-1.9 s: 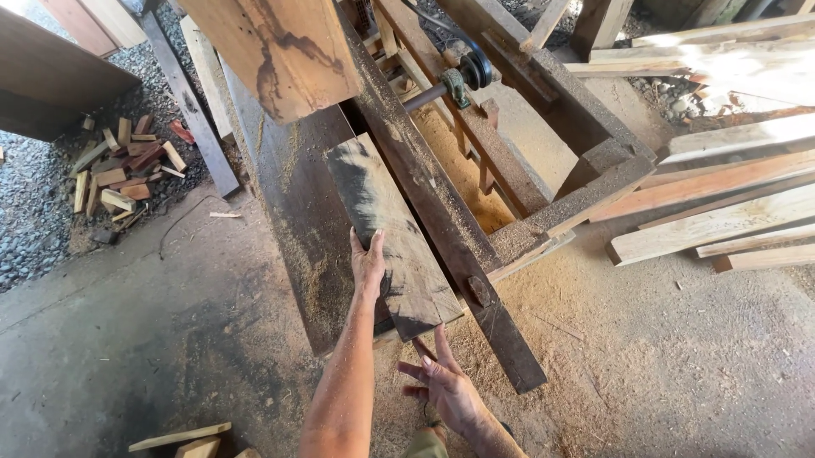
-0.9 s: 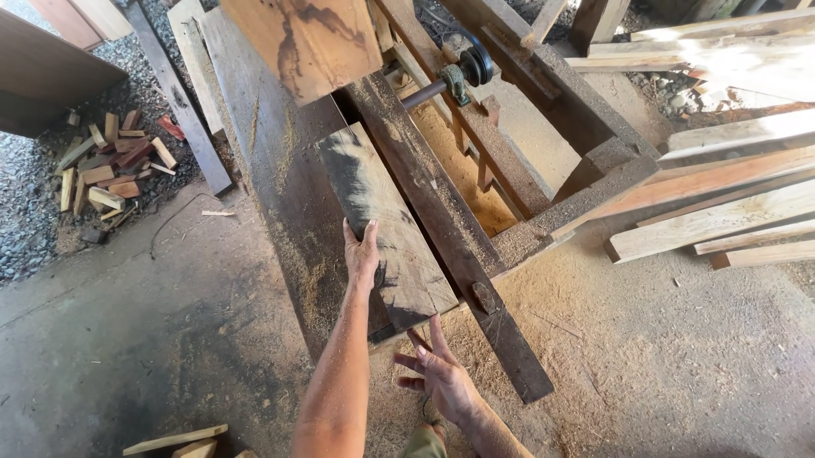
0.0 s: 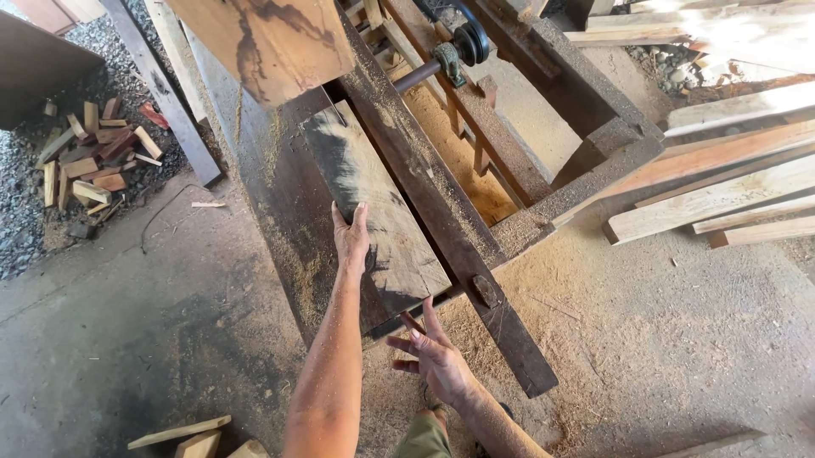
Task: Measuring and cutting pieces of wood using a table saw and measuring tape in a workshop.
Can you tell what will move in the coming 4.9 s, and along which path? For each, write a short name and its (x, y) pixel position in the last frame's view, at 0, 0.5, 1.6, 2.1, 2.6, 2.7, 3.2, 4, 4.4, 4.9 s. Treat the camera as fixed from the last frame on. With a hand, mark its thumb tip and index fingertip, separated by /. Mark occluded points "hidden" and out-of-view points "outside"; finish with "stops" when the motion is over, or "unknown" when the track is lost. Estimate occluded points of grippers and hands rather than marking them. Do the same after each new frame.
weathered wooden plank with a dark stained edge: (376, 204) (373, 199) (367, 191) (364, 188) (362, 186) (362, 185) (357, 179) (359, 167) (356, 164) (355, 158)
left hand: (362, 204)/(333, 197) (378, 227)/(346, 223) (373, 213)/(338, 212) (391, 249)/(358, 248) (384, 243)/(352, 245) (384, 241)/(351, 243) (380, 236)/(348, 238) (377, 231)/(346, 232) (374, 223)/(344, 225) (374, 219)/(342, 221)
right hand: (415, 329)/(433, 299) (415, 328)/(432, 298) (412, 307)/(431, 275) (437, 270)/(423, 250) (435, 263)/(422, 239) (435, 263)/(422, 238) (428, 257)/(416, 232) (426, 252)/(410, 227) (423, 243)/(406, 220) (421, 238)/(407, 212)

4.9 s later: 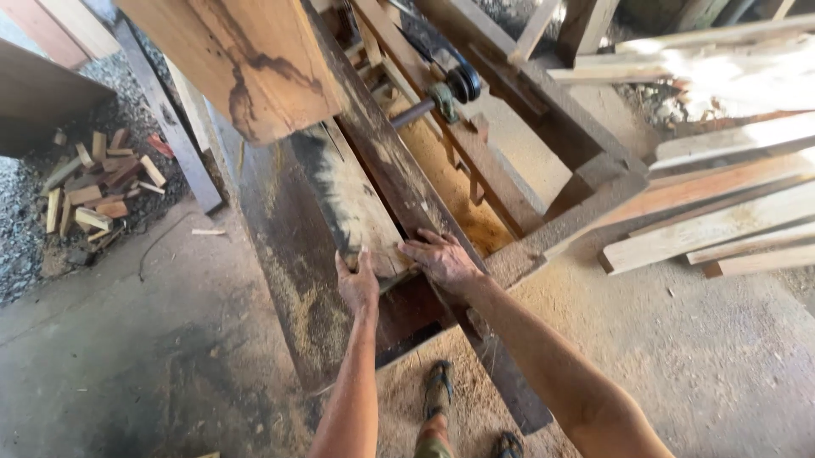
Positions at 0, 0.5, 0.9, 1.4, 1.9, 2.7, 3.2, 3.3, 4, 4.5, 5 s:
weathered wooden plank with a dark stained edge: (346, 187) (342, 183) (339, 182) (338, 176) (336, 175) (337, 168) (338, 164) (336, 164) (332, 159) (329, 157) (325, 155)
left hand: (364, 246)/(333, 248) (360, 238)/(328, 242) (359, 237)/(329, 241) (358, 236)/(342, 230) (355, 229)/(322, 233) (353, 221)/(321, 225) (350, 216)/(319, 220) (349, 218)/(320, 222) (346, 210)/(317, 214) stops
right hand: (410, 264)/(396, 239) (405, 261)/(393, 239) (402, 258)/(390, 235) (402, 253)/(389, 230) (397, 249)/(385, 225) (394, 241)/(381, 221) (393, 238)/(380, 218) (392, 237)/(379, 216) (388, 229)/(375, 208) (388, 227)/(374, 209) (384, 224)/(371, 205)

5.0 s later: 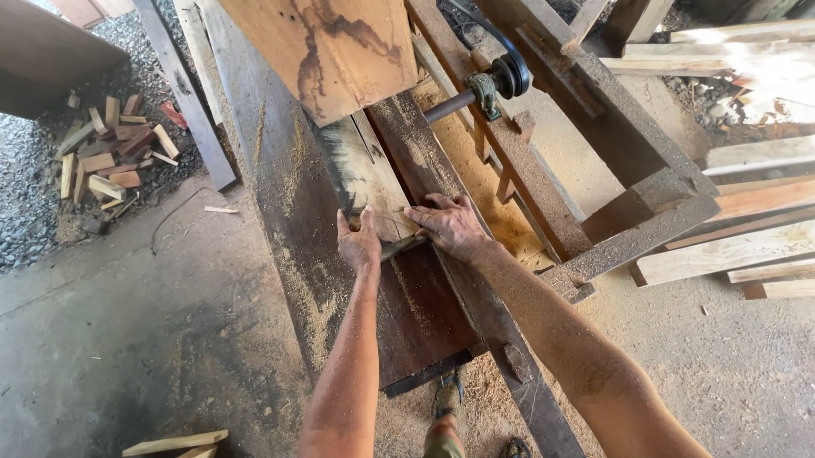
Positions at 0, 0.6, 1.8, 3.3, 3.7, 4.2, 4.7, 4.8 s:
left hand: (368, 210)/(335, 212) (367, 202)/(334, 207) (363, 192)/(333, 195) (356, 182)/(328, 184) (356, 178)/(328, 182) (355, 172)/(326, 175) stops
right hand: (414, 235)/(400, 213) (412, 231)/(399, 206) (407, 216)/(394, 194) (401, 203)/(389, 185) (401, 201)/(389, 182) (399, 194)/(387, 176) (396, 188)/(384, 169) (395, 187)/(383, 169)

